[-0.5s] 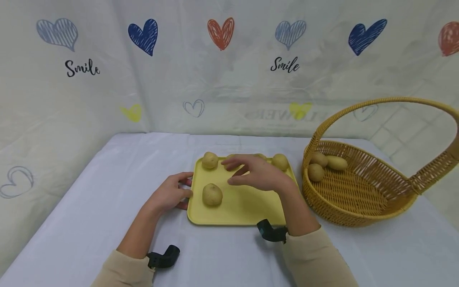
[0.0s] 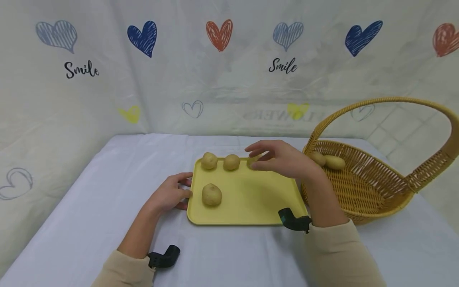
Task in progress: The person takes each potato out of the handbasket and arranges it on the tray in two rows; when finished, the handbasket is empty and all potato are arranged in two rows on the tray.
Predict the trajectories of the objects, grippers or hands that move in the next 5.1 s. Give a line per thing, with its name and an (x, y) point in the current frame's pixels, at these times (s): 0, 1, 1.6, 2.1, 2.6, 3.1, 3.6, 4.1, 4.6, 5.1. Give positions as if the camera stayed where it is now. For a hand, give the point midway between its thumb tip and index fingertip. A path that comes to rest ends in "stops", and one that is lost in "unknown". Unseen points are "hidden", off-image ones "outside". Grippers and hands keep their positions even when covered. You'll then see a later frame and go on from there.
round brown potato: (314, 172) (314, 172) (314, 172) (314, 172) (313, 172) (313, 173) (316, 168) (321, 165) stops
right hand: (255, 160) (307, 159) (324, 157) (323, 163) (320, 170) (317, 172) (319, 165) (326, 162) stops

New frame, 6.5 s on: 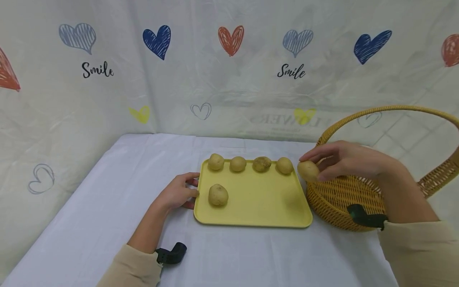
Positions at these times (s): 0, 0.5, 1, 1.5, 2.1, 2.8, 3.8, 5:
round brown potato: (308, 171) (293, 172) (274, 173) (259, 179) (247, 193) (242, 198) stops
right hand: (315, 170) (300, 171) (281, 172) (264, 180) (253, 194) (249, 197) (261, 177) (312, 169)

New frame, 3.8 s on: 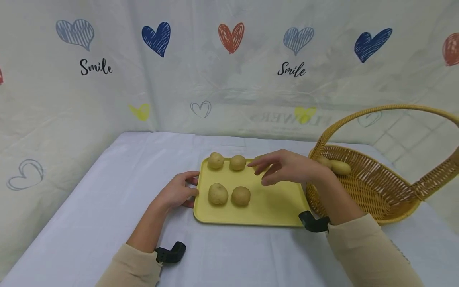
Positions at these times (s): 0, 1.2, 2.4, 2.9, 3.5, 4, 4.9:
right hand: (261, 175) (312, 168) (340, 155) (347, 153) (347, 164) (346, 165) (349, 157)

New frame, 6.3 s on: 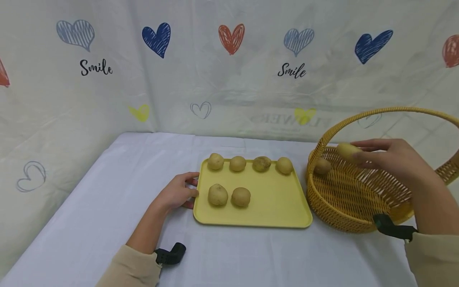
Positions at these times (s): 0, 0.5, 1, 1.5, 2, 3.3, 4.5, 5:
oblong pale yellow potato: (350, 153) (347, 158) (342, 162) (335, 162) (328, 163) (298, 167) (272, 188) (271, 193)
right hand: (359, 149) (356, 155) (349, 159) (343, 159) (336, 160) (305, 165) (277, 186) (275, 191)

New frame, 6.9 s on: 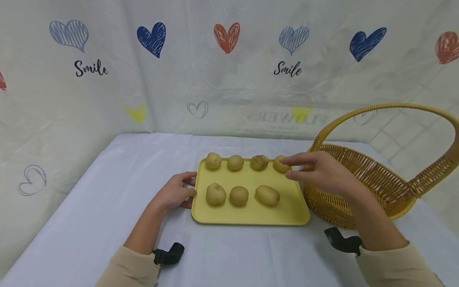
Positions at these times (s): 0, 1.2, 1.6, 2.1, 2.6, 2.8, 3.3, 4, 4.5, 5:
round brown potato: (319, 164) (319, 164) (319, 164) (319, 164) (319, 164) (319, 164) (319, 164) (319, 164) (323, 160) (331, 157)
right hand: (289, 170) (322, 161) (327, 160) (332, 157) (333, 156) (334, 154) (330, 157) (325, 160) (332, 157) (340, 154)

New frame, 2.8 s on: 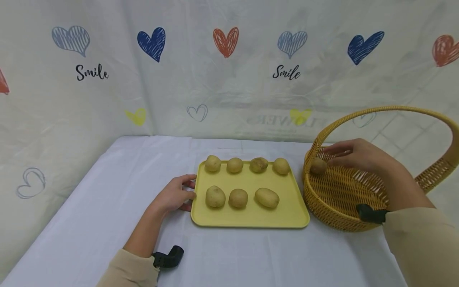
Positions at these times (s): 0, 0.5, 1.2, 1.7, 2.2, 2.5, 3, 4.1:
round brown potato: (318, 166) (318, 166) (318, 166) (322, 163) (330, 160) (332, 159) (334, 157) (327, 170)
right hand: (333, 157) (329, 160) (325, 163) (331, 160) (339, 156) (340, 156) (343, 152) (338, 167)

